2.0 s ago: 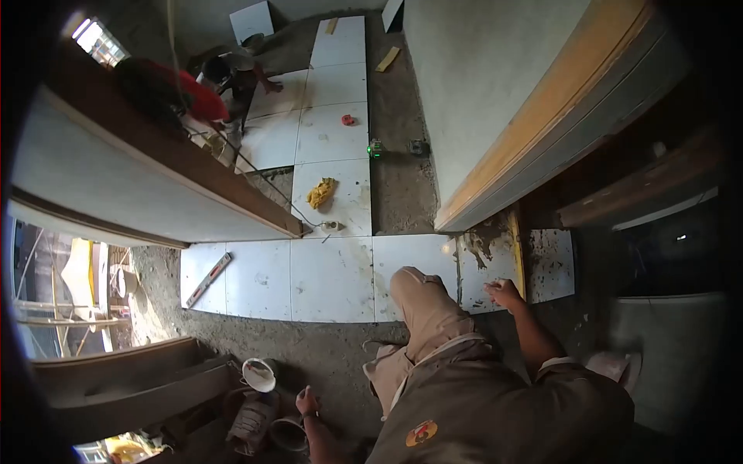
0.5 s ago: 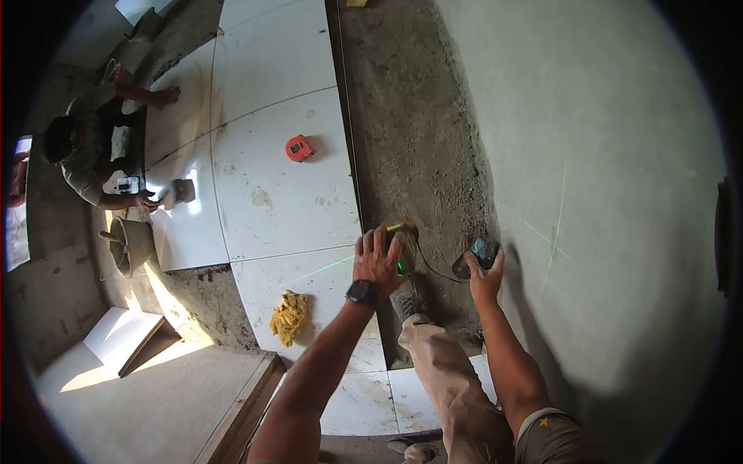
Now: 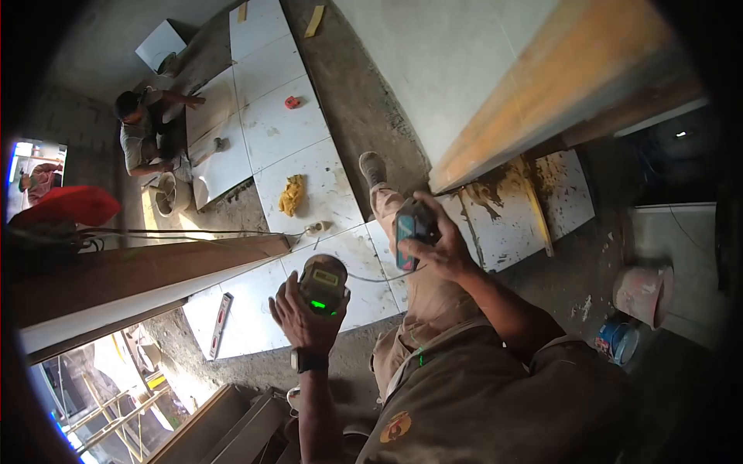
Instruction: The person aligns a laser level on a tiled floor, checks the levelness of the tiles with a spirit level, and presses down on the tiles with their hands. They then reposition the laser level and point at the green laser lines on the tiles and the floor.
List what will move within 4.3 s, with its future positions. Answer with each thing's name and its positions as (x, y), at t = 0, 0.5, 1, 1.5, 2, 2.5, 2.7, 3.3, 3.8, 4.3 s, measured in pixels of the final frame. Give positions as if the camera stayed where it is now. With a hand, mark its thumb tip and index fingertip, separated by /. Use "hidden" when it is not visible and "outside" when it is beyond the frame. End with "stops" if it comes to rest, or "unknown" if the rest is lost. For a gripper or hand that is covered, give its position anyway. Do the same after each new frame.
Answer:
green laser level: (323, 285) outside (652, 342) (653, 296) (617, 249) (585, 227) (581, 230) (574, 234) stops
teal and black battery pack: (414, 232) (524, 383) (632, 313) (654, 284) (614, 226) (587, 200) (584, 199) (587, 218) stops
left hand: (341, 299)/(295, 274) (458, 432)/(429, 411) (588, 365)/(592, 337) (625, 316)/(632, 289) (606, 260)/(606, 239) (580, 237)/(583, 216) (578, 240)/(581, 218) (568, 241)/(562, 225) (563, 264)/(554, 248) (559, 265)/(552, 249)
right hand: (404, 246)/(415, 202) (489, 369)/(502, 339) (606, 310)/(603, 304) (640, 285)/(637, 285) (605, 235)/(611, 219) (584, 207)/(587, 191) (581, 205)/(586, 189) (582, 234)/(580, 216) (577, 249)/(572, 228) (574, 246)/(571, 228)

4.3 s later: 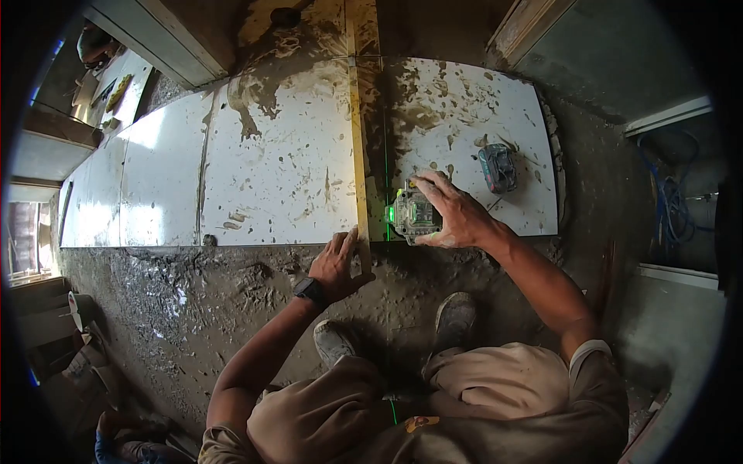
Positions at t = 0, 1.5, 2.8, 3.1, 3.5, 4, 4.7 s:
green laser level: (414, 213) (422, 223) (411, 231) stops
long yellow straightedge: (356, 116) (346, 98) (318, 129) (307, 121) (272, 108) stops
left hand: (369, 279)/(355, 229) (370, 283)/(344, 226) (317, 269)/(304, 251) (285, 250)/(277, 241) (226, 221)/(216, 209) (339, 258)/(335, 226) (372, 252)/(376, 232)
right hand: (421, 242)/(416, 178) (427, 259)/(423, 218) (424, 252)/(422, 212) (422, 252)/(421, 209) stops

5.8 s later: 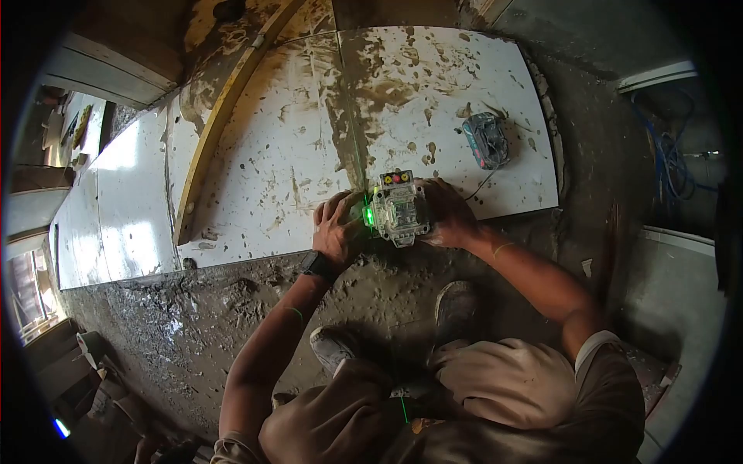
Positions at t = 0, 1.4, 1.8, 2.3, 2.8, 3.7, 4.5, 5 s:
right hand: (416, 232)/(410, 186) (419, 266)/(432, 230) (411, 270)/(417, 232) (413, 276)/(418, 235) (413, 277)/(417, 235) (418, 272)/(422, 234) (419, 270)/(422, 232) (421, 275)/(407, 259)

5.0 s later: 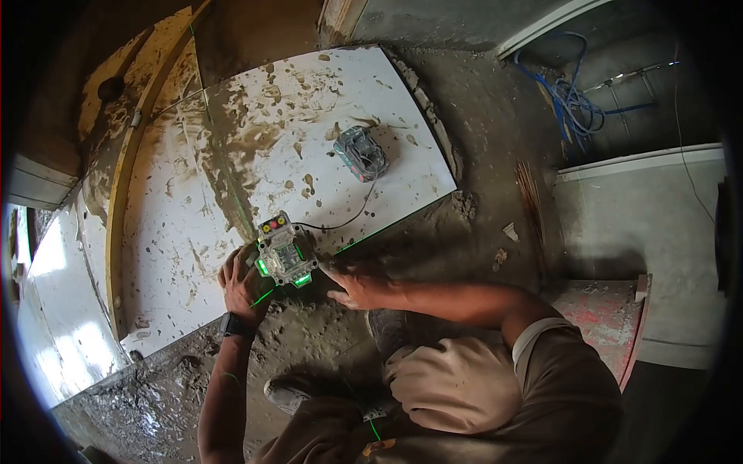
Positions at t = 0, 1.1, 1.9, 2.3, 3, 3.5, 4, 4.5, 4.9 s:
left hand: (269, 284)/(263, 257) (271, 284)/(263, 258) (252, 282)/(239, 257) (232, 296)/(212, 272) (254, 346)/(242, 333) (286, 463)/(283, 461) outside unknown
right hand: (338, 299)/(321, 288) (339, 300)/(321, 293) (338, 293)/(331, 258) (340, 289)/(351, 275) (354, 281)/(349, 258) (462, 320)/(468, 310) outside unknown

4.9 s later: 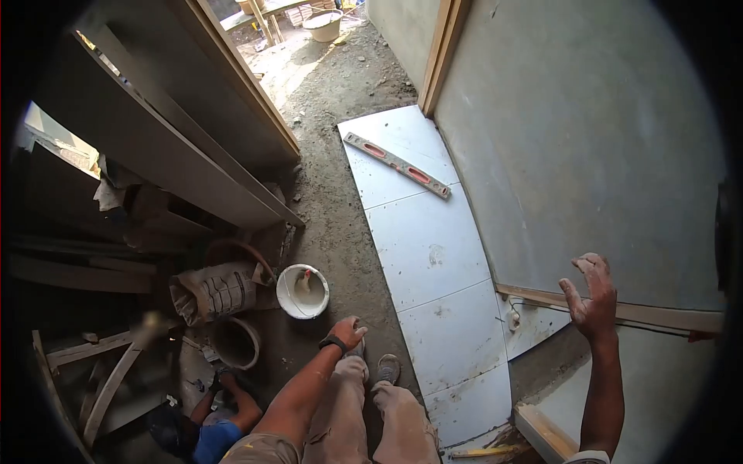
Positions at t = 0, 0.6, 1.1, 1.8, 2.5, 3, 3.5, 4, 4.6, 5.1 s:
silver and red spirit level: (397, 165) (390, 162) (389, 166) (389, 147) (384, 172) (386, 170) (386, 169) (386, 169) (384, 168) (374, 169)
left hand: (365, 330)/(356, 320) (375, 158)/(381, 151) (381, 158)/(376, 154) (381, 137)/(388, 131) (365, 174)/(365, 171) (366, 172)/(363, 175) (337, 195)/(330, 189) (355, 281)/(349, 266) (347, 181)/(346, 166) (341, 191)/(335, 189)
right hand: (571, 281)/(580, 263) (557, 87)/(545, 48) (565, 92)/(561, 49) (566, 90)/(559, 47) unknown

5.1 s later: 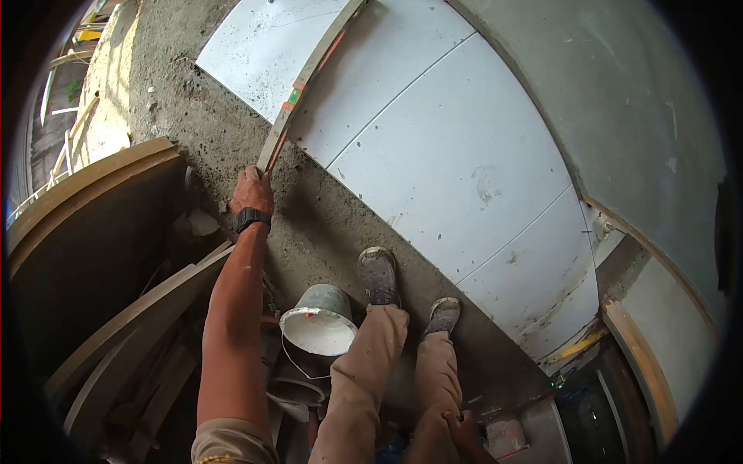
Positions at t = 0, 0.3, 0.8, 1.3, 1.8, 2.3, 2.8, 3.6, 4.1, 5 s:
silver and red spirit level: (296, 93) (310, 37) (318, 42) stops
left hand: (267, 170)/(256, 171) (267, 114)/(251, 105) (349, 296)/(327, 273) (427, 408)/(417, 385) outside/(521, 458) (522, 460)/(523, 454) (525, 461)/(524, 458) (546, 373)/(554, 370) (545, 371)/(555, 367) (541, 363)/(541, 361)
right hand: (445, 414)/(459, 420) (444, 414)/(458, 419) (449, 439)/(452, 436) outside/(460, 462) outside outside (516, 462)/(513, 459) (548, 376)/(552, 374) stops

